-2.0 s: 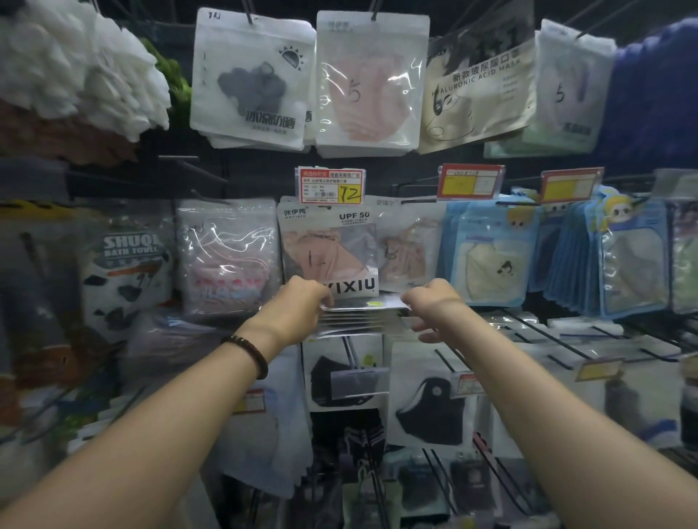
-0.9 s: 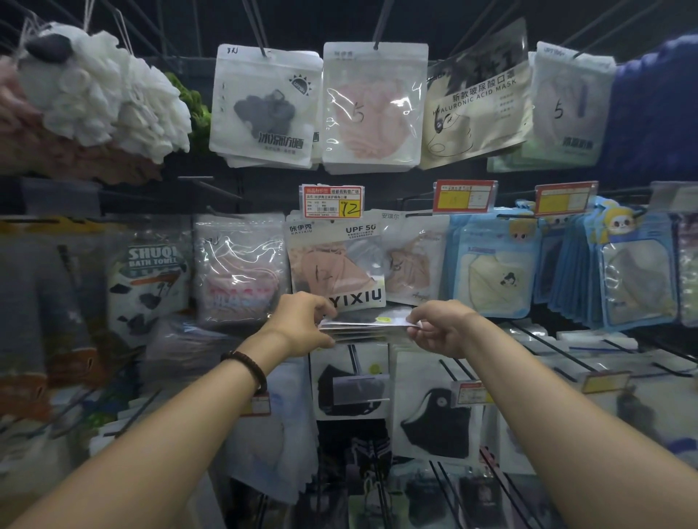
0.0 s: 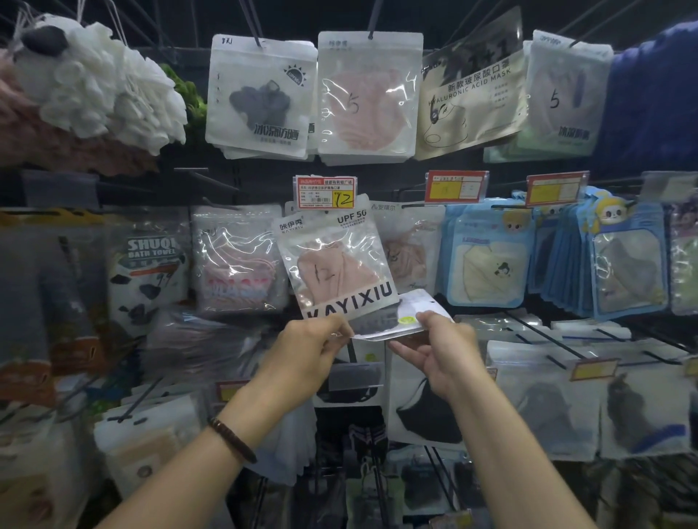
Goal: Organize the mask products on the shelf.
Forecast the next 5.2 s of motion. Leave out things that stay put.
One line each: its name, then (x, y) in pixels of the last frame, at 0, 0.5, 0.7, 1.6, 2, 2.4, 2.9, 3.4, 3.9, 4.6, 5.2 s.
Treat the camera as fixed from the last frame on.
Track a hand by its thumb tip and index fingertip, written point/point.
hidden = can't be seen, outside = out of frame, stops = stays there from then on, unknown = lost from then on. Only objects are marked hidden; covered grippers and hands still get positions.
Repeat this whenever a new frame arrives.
white packets of black masks: (395, 316) (402, 322) (413, 317) (373, 442) (366, 482) (359, 478) (357, 431) (360, 429) (363, 430) (361, 429) (360, 425)
left hand: (346, 336)/(351, 335) (346, 322)/(351, 291) (337, 313)/(352, 290) (327, 380)/(335, 376) (313, 416)/(327, 419) (310, 415)/(323, 418) (309, 384)/(322, 396) (312, 379)/(324, 391) (313, 378)/(325, 383) (312, 379)/(322, 390) (323, 374)/(328, 385)
right hand: (413, 319)/(410, 324) (443, 321)/(436, 320) (471, 318)/(460, 317) (419, 382)/(410, 379) (404, 416)/(392, 416) (395, 415)/(383, 417) (391, 378)/(378, 380) stops

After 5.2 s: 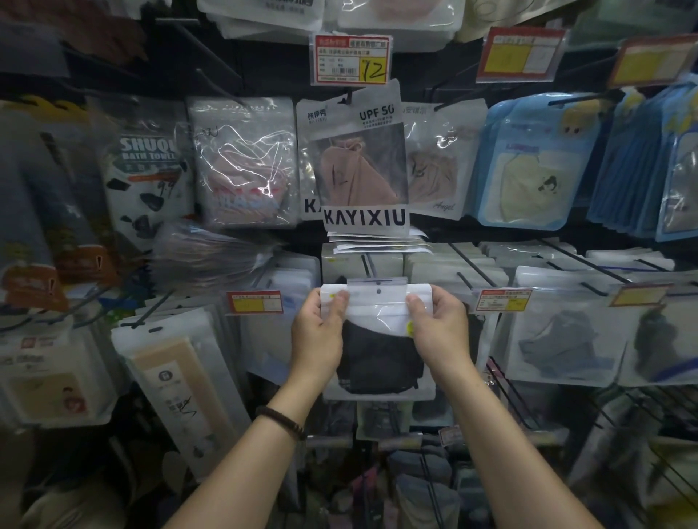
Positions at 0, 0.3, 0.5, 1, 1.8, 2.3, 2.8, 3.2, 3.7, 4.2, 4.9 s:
white packets of black masks: (377, 342) (374, 349) (373, 345) (373, 326) stops
white packets of black masks: hidden hidden hidden hidden hidden hidden hidden (391, 232) (392, 233) (404, 219) (444, 239)
KAYIXIU pink mask packet: (361, 164) (361, 164) (361, 164) (361, 164) (361, 164) (350, 151) (349, 157) (348, 162) stops
left hand: (340, 291)/(345, 302) (336, 294)/(340, 302) (337, 290)/(340, 300) (341, 282)/(323, 278) (347, 226)/(362, 213) (334, 203)/(350, 163) (356, 210)/(361, 193) (376, 237)/(377, 227) (371, 229)/(373, 228) (378, 222)/(384, 223) (420, 209)/(420, 204)
right hand: (413, 296)/(401, 295) (409, 298)/(398, 297) (411, 298)/(400, 298) (403, 281)/(406, 286) (413, 225)/(398, 215) (373, 189)/(368, 168) (396, 201)/(386, 194) (410, 236)/(413, 229) (425, 228)/(420, 230) (437, 215)/(441, 206) (493, 232)/(476, 224)

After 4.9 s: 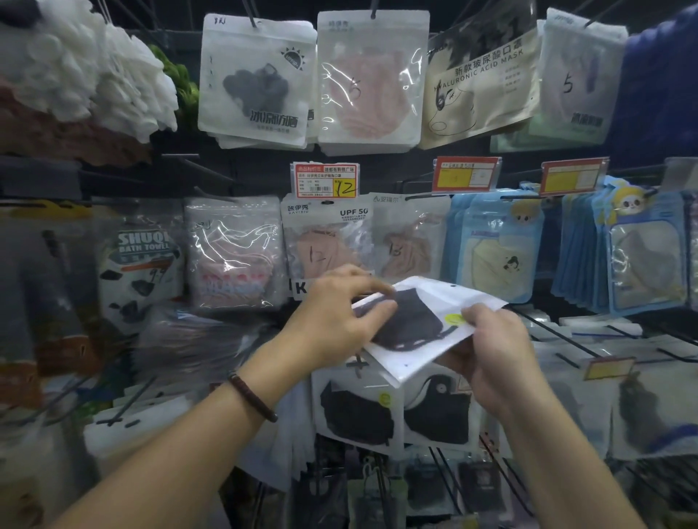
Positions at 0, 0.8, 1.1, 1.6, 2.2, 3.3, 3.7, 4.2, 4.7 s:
white packets of black masks: (420, 322) (369, 415) (365, 430) (361, 438) (363, 428) (355, 405) stops
white packets of black masks: hidden hidden hidden hidden hidden (357, 324) (357, 324) (389, 307) (387, 311)
left hand: (393, 300)/(394, 293) (324, 354)/(339, 353) (308, 376)/(320, 387) (309, 396)/(320, 403) (310, 381)/(317, 398) (324, 391)/(306, 419) (359, 307)/(354, 310) (373, 324)/(355, 319) (371, 295)/(354, 299)
right hand: (462, 317)/(446, 310) (423, 349)/(403, 357) (413, 370)/(395, 382) (401, 384)/(390, 392) (402, 375)/(389, 381) (408, 343)/(405, 364) (415, 311)/(408, 310) (404, 316)/(404, 310) (403, 289)/(412, 300)

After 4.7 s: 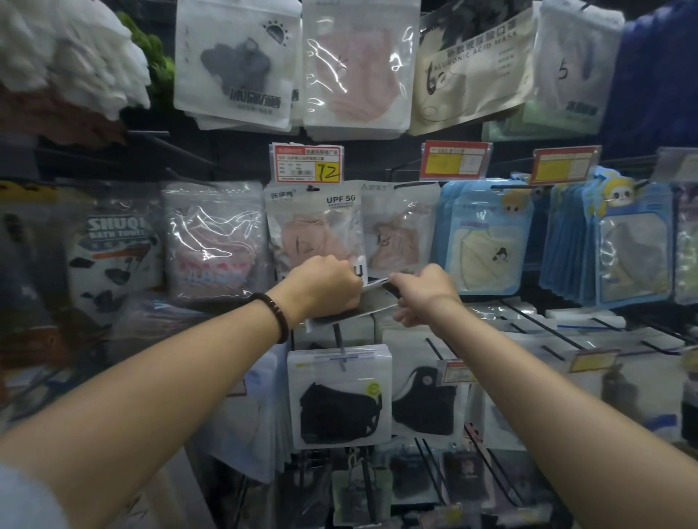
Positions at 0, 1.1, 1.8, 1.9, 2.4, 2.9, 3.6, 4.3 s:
white packets of black masks: (369, 302) (327, 410) (336, 470) (335, 472) (339, 442) (343, 438) (348, 439) (339, 407)
left hand: (357, 286)/(341, 289) (284, 306)/(294, 313) (289, 389)/(290, 402) (292, 397)/(286, 413) (301, 371)/(287, 386) (298, 382)/(280, 390) (297, 378)/(279, 388) (266, 409)/(275, 378)
right hand: (390, 280)/(399, 292) (396, 324)/(373, 330) (396, 385)/(384, 392) (393, 391)/(383, 398) (391, 374)/(382, 383) (387, 373)/(379, 386) (390, 370)/(380, 389) (387, 367)/(387, 388)

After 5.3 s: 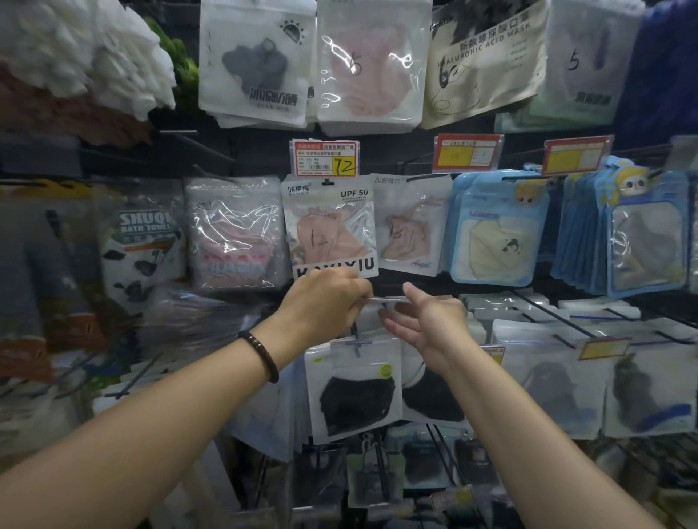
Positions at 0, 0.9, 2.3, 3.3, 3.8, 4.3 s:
white packet with black mask: (387, 300) (370, 404) (361, 405) (319, 387) stops
clear MASK bags with dark masks: (199, 322) (199, 322) (199, 322) (199, 322) (199, 322) (184, 317)
left hand: (363, 298)/(366, 296) (309, 352)/(308, 356) (310, 352)/(297, 346) (194, 313)/(186, 306) (204, 309)/(204, 291) (182, 306)/(198, 299)
right hand: (401, 287)/(412, 296) (417, 358)/(407, 367) (404, 351)/(402, 360) (232, 312)/(230, 325) (255, 300)/(246, 305) (234, 303)/(234, 311)

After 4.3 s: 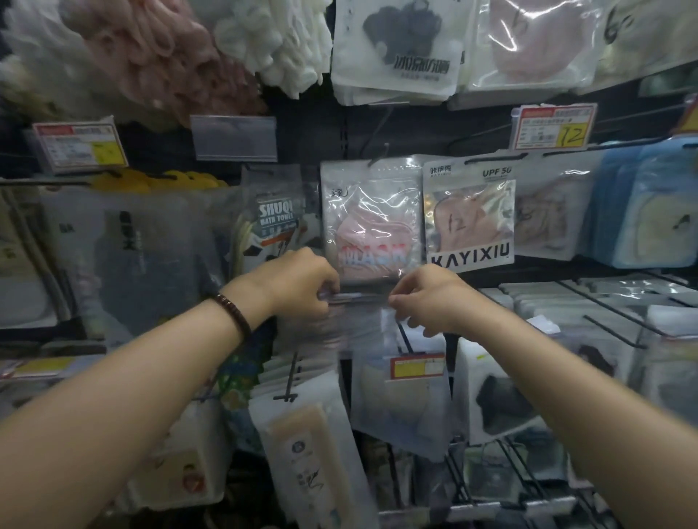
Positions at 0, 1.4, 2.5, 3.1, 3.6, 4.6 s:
clear MASK bags with dark masks: (354, 313) (365, 315) (365, 318) (421, 294) (417, 304) (427, 301)
left hand: (328, 301)/(337, 292) (335, 329)/(339, 314) (284, 263)/(289, 265) (343, 247)/(343, 239) (331, 262)/(343, 275) (328, 268)/(340, 289)
right hand: (392, 296)/(391, 305) (388, 297)/(373, 307) (411, 326)/(404, 324) (435, 310)/(428, 296) (458, 289)/(448, 290) (445, 314)/(448, 293)

